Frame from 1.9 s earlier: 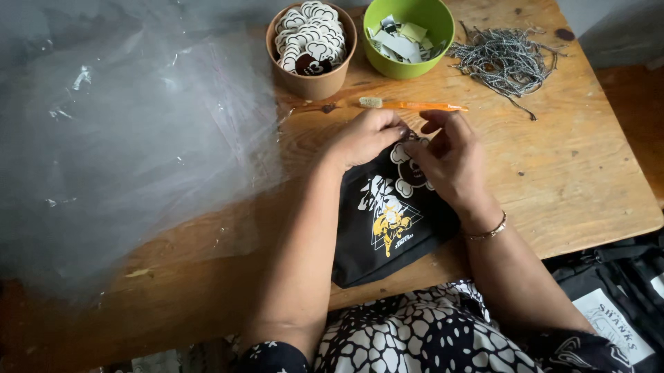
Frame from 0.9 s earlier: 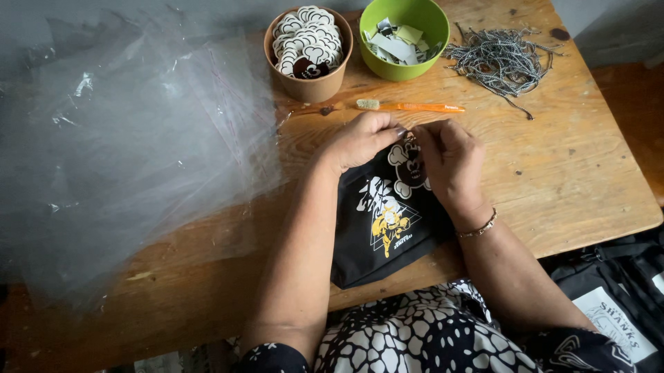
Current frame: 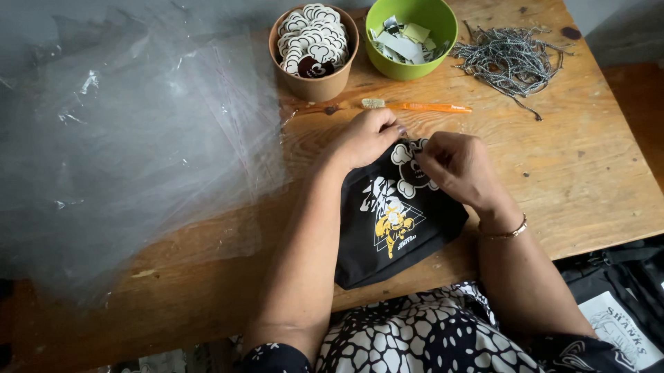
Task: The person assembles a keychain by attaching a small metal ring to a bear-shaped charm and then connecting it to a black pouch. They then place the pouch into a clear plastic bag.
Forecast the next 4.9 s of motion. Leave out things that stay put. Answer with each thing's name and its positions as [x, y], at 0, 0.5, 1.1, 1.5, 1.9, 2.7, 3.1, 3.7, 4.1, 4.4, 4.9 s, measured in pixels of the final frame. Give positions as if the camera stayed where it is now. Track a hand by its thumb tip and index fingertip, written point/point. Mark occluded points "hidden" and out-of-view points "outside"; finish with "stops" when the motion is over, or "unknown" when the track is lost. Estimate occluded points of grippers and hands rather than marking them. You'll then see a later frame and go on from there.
black printed pouch: [386, 213] [386, 213] [389, 216] [392, 219] [391, 205] [371, 196] stops
bear-shaped skull charm: [416, 169] [422, 171] [420, 172] [429, 182] [422, 210] stops
white CHIPIND logo sticker: hidden hidden hidden hidden hidden hidden hidden [419, 37] [415, 29] [412, 24] [380, 138]
left hand: [400, 132]/[400, 133] [406, 156]/[401, 153] [381, 192]/[365, 169] [402, 207]/[373, 160] [398, 183]/[389, 136] [393, 183]/[373, 141] [387, 127]/[379, 126] [393, 39]/[399, 47] [396, 38]/[399, 41] [406, 21]/outside [363, 130]/[366, 116]
right hand: [420, 159]/[425, 162] [442, 131]/[445, 132] [427, 141]/[425, 114] [413, 165]/[408, 135] [430, 151]/[436, 145] [413, 160]/[415, 158] [417, 141]/[421, 145] [417, 44]/[420, 37] [415, 40]/[419, 42] [422, 30]/[432, 30] [397, 162]/[395, 147]

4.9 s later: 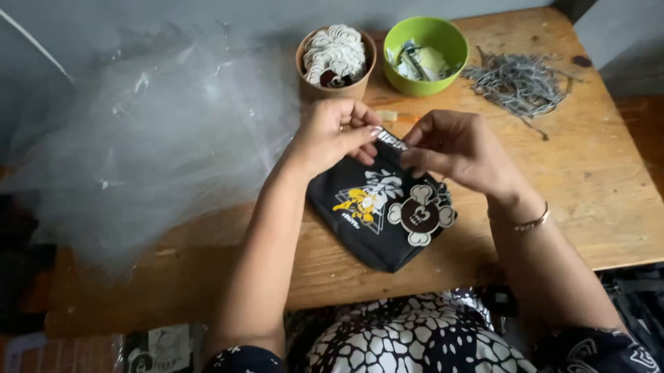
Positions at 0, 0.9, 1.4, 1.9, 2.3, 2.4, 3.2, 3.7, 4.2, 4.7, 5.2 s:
black printed pouch: [376, 199] [376, 199] [379, 196] [382, 193] [383, 192] [383, 193] [391, 189] [381, 195] [381, 194] [408, 194] [411, 188]
white CHIPIND logo sticker: [391, 140] [347, 170] [323, 187] [301, 211] [295, 213] [294, 213] [318, 194] stops
left hand: [375, 131]/[380, 121] [349, 170]/[353, 163] [329, 168]/[328, 164] [331, 188]/[317, 161] [328, 205]/[317, 164] [330, 210]/[317, 165] [340, 177]/[323, 156] [364, 154]/[341, 126] [405, 190]/[388, 145] [350, 145]/[349, 142] [250, 128]/[230, 117]
right hand: [404, 162]/[403, 149] [385, 176]/[382, 163] [368, 200]/[359, 188] [351, 218]/[343, 204] [352, 225]/[347, 209] [349, 226]/[345, 209] [411, 156]/[410, 144] [411, 144]/[428, 157] [413, 154]/[420, 144] [437, 150]/[442, 144] [433, 143]/[441, 140]

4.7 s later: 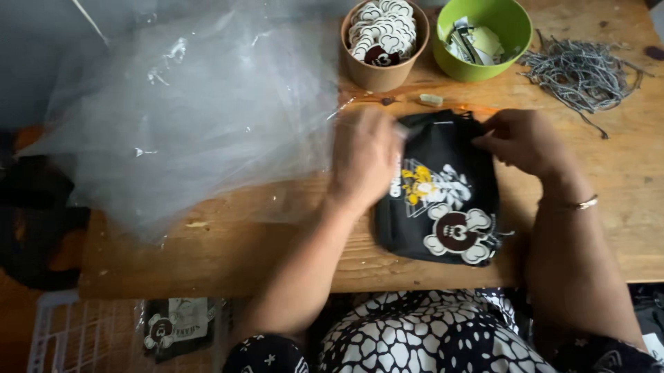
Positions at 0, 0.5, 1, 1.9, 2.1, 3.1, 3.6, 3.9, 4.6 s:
black printed pouch: [437, 186] [441, 182] [442, 182] [454, 177] [460, 174] [476, 168] [467, 184] [463, 185] [432, 165]
bear-shaped skull charm: [459, 232] [459, 232] [459, 232] [459, 232] [459, 232] [523, 210] [520, 226] [509, 227] [451, 209]
white CHIPIND logo sticker: [396, 176] [396, 176] [396, 176] [396, 176] [396, 176] [442, 160] [428, 181] [420, 187] [393, 154]
clear plastic bag: hidden [244, 116] [245, 119] [306, 151] [307, 145] [316, 156] [312, 162] stops
left hand: [393, 130]/[392, 127] [284, 104]/[265, 91] [269, 122]/[261, 119] [406, 139]/[373, 177] [377, 131]/[343, 121] [376, 159]/[382, 143] [369, 168]/[376, 154] [378, 146]/[382, 143] [391, 160]/[390, 144]
right hand: [476, 143]/[482, 137] [474, 136]/[482, 133] [469, 138]/[482, 137] [488, 132]/[503, 126] [493, 126]/[504, 119] [503, 128]/[504, 105] [489, 138]/[488, 118] [480, 144]/[478, 125] [457, 130]/[473, 108]

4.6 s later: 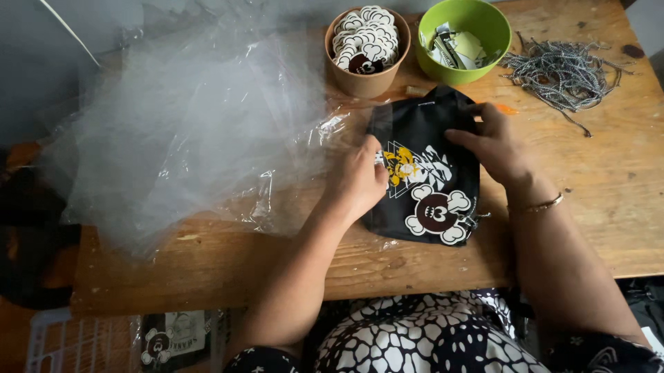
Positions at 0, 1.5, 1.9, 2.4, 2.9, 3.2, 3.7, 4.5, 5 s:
black printed pouch: [421, 169] [409, 173] [409, 174] [408, 174] [397, 183] [393, 187] [393, 189] [390, 195] [391, 204]
bear-shaped skull charm: [438, 213] [413, 227] [413, 227] [413, 227] [409, 231] [401, 237] [399, 242] [395, 250] [397, 258]
white CHIPIND logo sticker: [380, 161] [366, 174] [366, 180] hidden hidden hidden hidden hidden hidden
clear plastic bag: [301, 171] [288, 178] [288, 179] [287, 177] [290, 178] [291, 176] [289, 178] stops
left hand: [379, 166]/[378, 150] [357, 133]/[350, 143] [358, 133]/[353, 147] [386, 135]/[370, 113] [406, 154]/[374, 118] [411, 156]/[378, 114] [421, 159]/[385, 106] [414, 158]/[398, 104] [417, 167]/[404, 106]
right hand: [444, 134]/[459, 112] [381, 203]/[373, 188] [384, 190]/[382, 179] [458, 130]/[462, 106] [424, 138]/[433, 111] [418, 148]/[429, 118] [419, 154]/[429, 122] [431, 152]/[426, 123] [435, 137]/[449, 84]

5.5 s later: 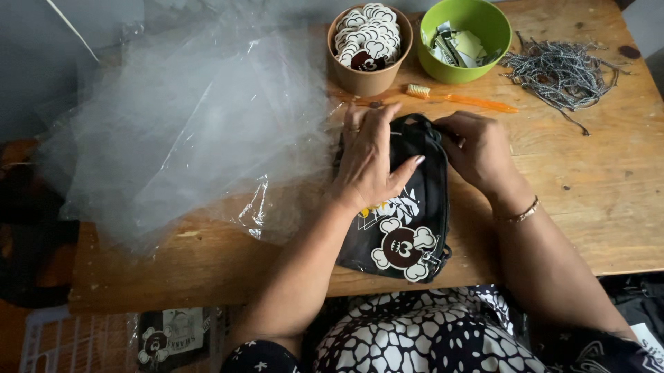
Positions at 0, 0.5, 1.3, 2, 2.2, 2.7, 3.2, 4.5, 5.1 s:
black printed pouch: [392, 197] [389, 194] [389, 191] [382, 199] [381, 202] [378, 203] [377, 204] [386, 181] [384, 176]
bear-shaped skull charm: [404, 249] [405, 242] [406, 240] [397, 248] [397, 247] [397, 248] [398, 250] [404, 228] [397, 223]
clear plastic bag: [290, 180] [289, 178] [288, 178] [286, 181] [287, 182] [289, 182] [291, 182] [305, 165] [300, 162]
left hand: [420, 160]/[401, 102] [416, 156]/[391, 99] [381, 159]/[373, 101] [365, 124]/[362, 123] [373, 121]/[370, 121] [393, 131]/[386, 131] [387, 136]/[386, 120] [390, 201]/[352, 169] [382, 224]/[346, 187]
right hand: [437, 136]/[431, 129] [437, 159]/[423, 149] [421, 159]/[420, 143] [407, 172]/[405, 125] [404, 174]/[404, 134] [404, 161]/[405, 130] [399, 154]/[399, 127] [422, 149]/[433, 113] [427, 142]/[437, 114]

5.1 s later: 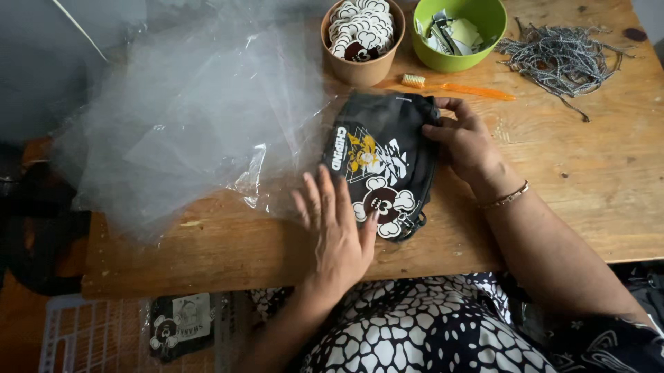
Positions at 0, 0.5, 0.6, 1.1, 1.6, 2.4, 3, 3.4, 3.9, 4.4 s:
black printed pouch: [378, 165] [373, 163] [367, 164] [364, 174] [363, 177] [375, 187] [347, 180] [344, 181] [337, 185] [332, 182]
bear-shaped skull charm: [383, 206] [375, 204] [368, 206] [363, 216] [362, 219] [353, 223] [310, 211] [306, 213] [297, 213] [292, 215]
white CHIPIND logo sticker: [338, 149] [335, 146] [330, 149] [330, 155] [330, 157] [345, 158] [325, 146] [323, 147] [318, 148] [311, 142]
clear plastic bag: [296, 151] [294, 148] [291, 148] [292, 149] [290, 150] [309, 133] [299, 121] [291, 116] [288, 118] [285, 113]
left hand: [374, 211]/[339, 175] [395, 232]/[359, 192] [380, 227]/[354, 192] [393, 245]/[360, 201] [398, 253]/[363, 207] [391, 251]/[353, 214] [339, 236]/[305, 203] [328, 238]/[300, 206] [334, 241]/[258, 209] [315, 241]/[268, 208]
right hand: [421, 130]/[432, 103] [416, 129]/[434, 100] [408, 138]/[431, 97] [413, 139]/[426, 116] [394, 134]/[390, 91] [439, 155]/[427, 131] [429, 190]/[403, 146] [426, 190]/[412, 158] [416, 204]/[391, 146] [408, 207]/[389, 146]

